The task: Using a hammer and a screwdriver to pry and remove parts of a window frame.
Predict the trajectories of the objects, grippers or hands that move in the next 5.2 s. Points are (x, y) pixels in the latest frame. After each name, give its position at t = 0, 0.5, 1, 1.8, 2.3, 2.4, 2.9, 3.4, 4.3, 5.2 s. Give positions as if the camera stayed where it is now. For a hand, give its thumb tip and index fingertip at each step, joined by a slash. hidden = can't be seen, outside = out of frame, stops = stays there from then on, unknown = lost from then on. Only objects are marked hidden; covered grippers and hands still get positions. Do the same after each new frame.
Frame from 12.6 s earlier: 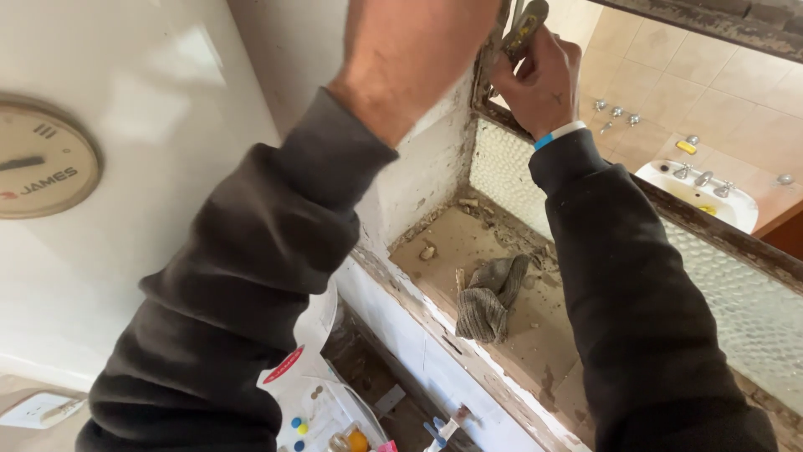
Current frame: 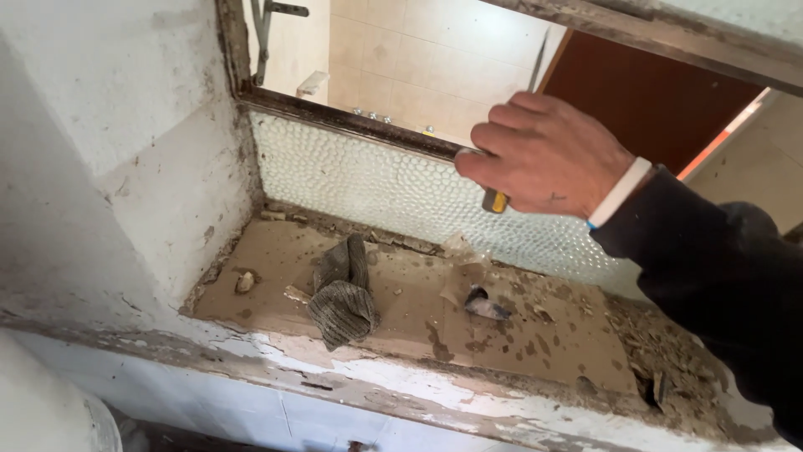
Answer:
ball-peen hammer: hidden hidden (457, 412) (436, 260) (339, 259) (327, 254) (373, 172) (353, 157) (399, 166) (426, 160)
screwdriver with yellow and black handle: (517, 132) (521, 117) (531, 77) (541, 67) (500, 47) (488, 40) (483, 31) (490, 57) (510, 46) (509, 42)
right hand: (500, 179)/(477, 163) (468, 152)/(505, 142) (465, 78)/(500, 93) (483, 80)/(514, 81) (437, 68)/(466, 45) (428, 75)/(459, 28) (442, 30)/(459, 21) (441, 68)/(451, 57) (452, 49)/(479, 42) (451, 51)/(478, 36)

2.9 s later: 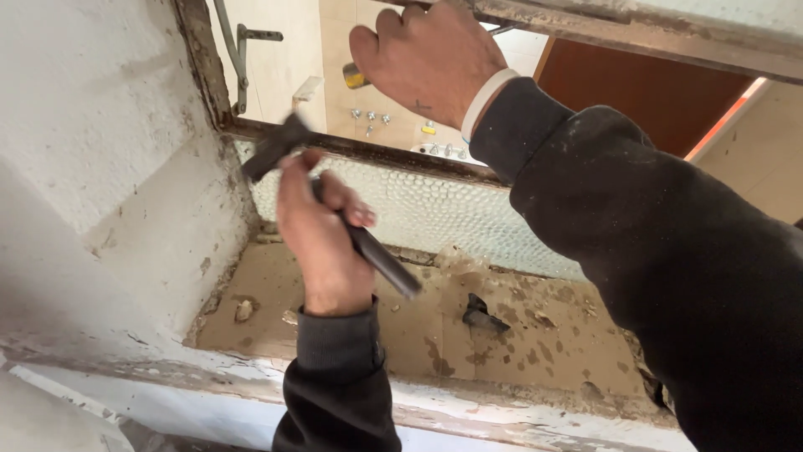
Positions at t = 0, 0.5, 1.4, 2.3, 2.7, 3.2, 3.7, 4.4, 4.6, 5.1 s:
ball-peen hammer: (324, 201) (302, 189) (349, 193) (380, 183) (368, 177) (361, 189) (342, 202) (408, 204) (373, 212) (385, 205)
screwdriver with yellow and black handle: (424, 53) (434, 77) (452, 65) (454, 59) (458, 58) (464, 68) (472, 75) (484, 71) (487, 69) (493, 81)
left hand: (289, 158)/(322, 157) (265, 157)/(299, 154) (320, 160)/(350, 158) (341, 147)/(369, 146) (330, 139)/(358, 140) (332, 156)/(358, 156) (322, 164)/(350, 157) (373, 175)/(393, 171) (357, 169)/(384, 168) (340, 177)/(365, 169)
right hand: (384, 54)/(398, 45) (388, 91)/(395, 81) (397, 72)/(421, 63) (399, 72)/(423, 56) (403, 74)/(425, 59) (407, 88)/(431, 67) (425, 83)/(428, 66) (434, 88)/(450, 75) (429, 95)/(455, 71) (433, 101)/(461, 82)

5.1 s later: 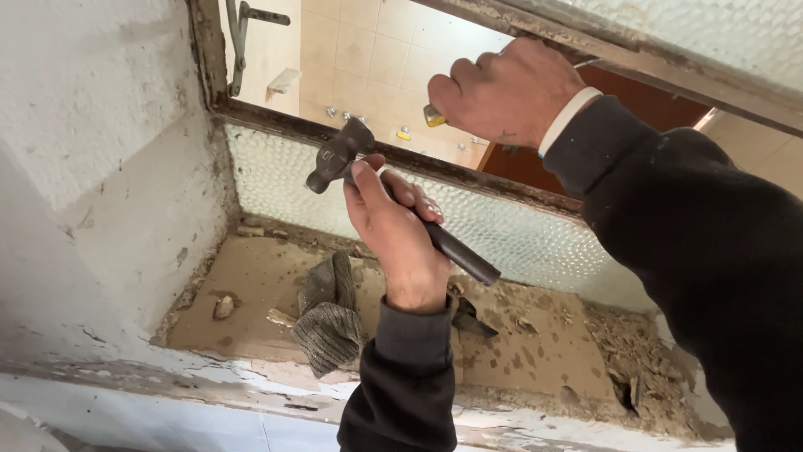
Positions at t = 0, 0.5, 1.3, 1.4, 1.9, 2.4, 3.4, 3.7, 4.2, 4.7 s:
ball-peen hammer: (395, 202) (392, 214) (441, 219) (465, 219) (425, 224) (480, 228) (477, 236) (450, 241) (444, 237) (480, 211)
screwdriver with yellow and black handle: (508, 89) (533, 93) (553, 95) (553, 96) (559, 101) (571, 107) (566, 111) (569, 105) stops
left hand: (352, 170)/(377, 164) (374, 173)/(398, 167) (417, 180)/(437, 178) (440, 177)/(461, 179) (413, 189)/(433, 185) (446, 187)/(471, 190) (444, 197)/(465, 198) (425, 203)/(448, 200) (416, 200)/(437, 196) (453, 171)/(475, 172)
right hand: (446, 102)/(477, 87) (475, 99)/(495, 87) (487, 109)/(524, 100) (489, 105)/(525, 94) (498, 103)/(530, 98) (510, 106)/(542, 103) (512, 111)/(542, 110) (510, 109)/(546, 107) (512, 105)/(540, 106) (505, 112)/(547, 104)

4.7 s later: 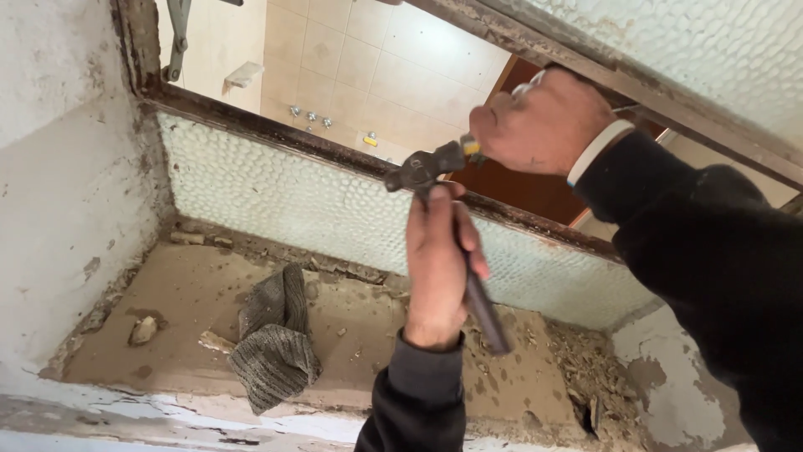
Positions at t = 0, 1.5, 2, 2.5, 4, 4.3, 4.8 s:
ball-peen hammer: (449, 235) (453, 239) (446, 235) (423, 237) (447, 228) (479, 246) (500, 249)
screwdriver with yellow and black handle: (547, 128) (544, 126) (545, 129) (545, 128) (591, 146) (591, 144) (605, 144)
left hand: (421, 191)/(444, 193) (420, 200)/(443, 206) (418, 192)/(441, 194) (414, 198)/(433, 199) (441, 203)/(455, 207) (455, 214)/(475, 218) (476, 219)/(495, 221)
right hand: (477, 130)/(519, 124) (491, 117)/(525, 123) (501, 121)/(524, 131) (505, 118)/(529, 132) (547, 143)/(569, 155) (551, 140)/(573, 146) (567, 135)/(587, 149)

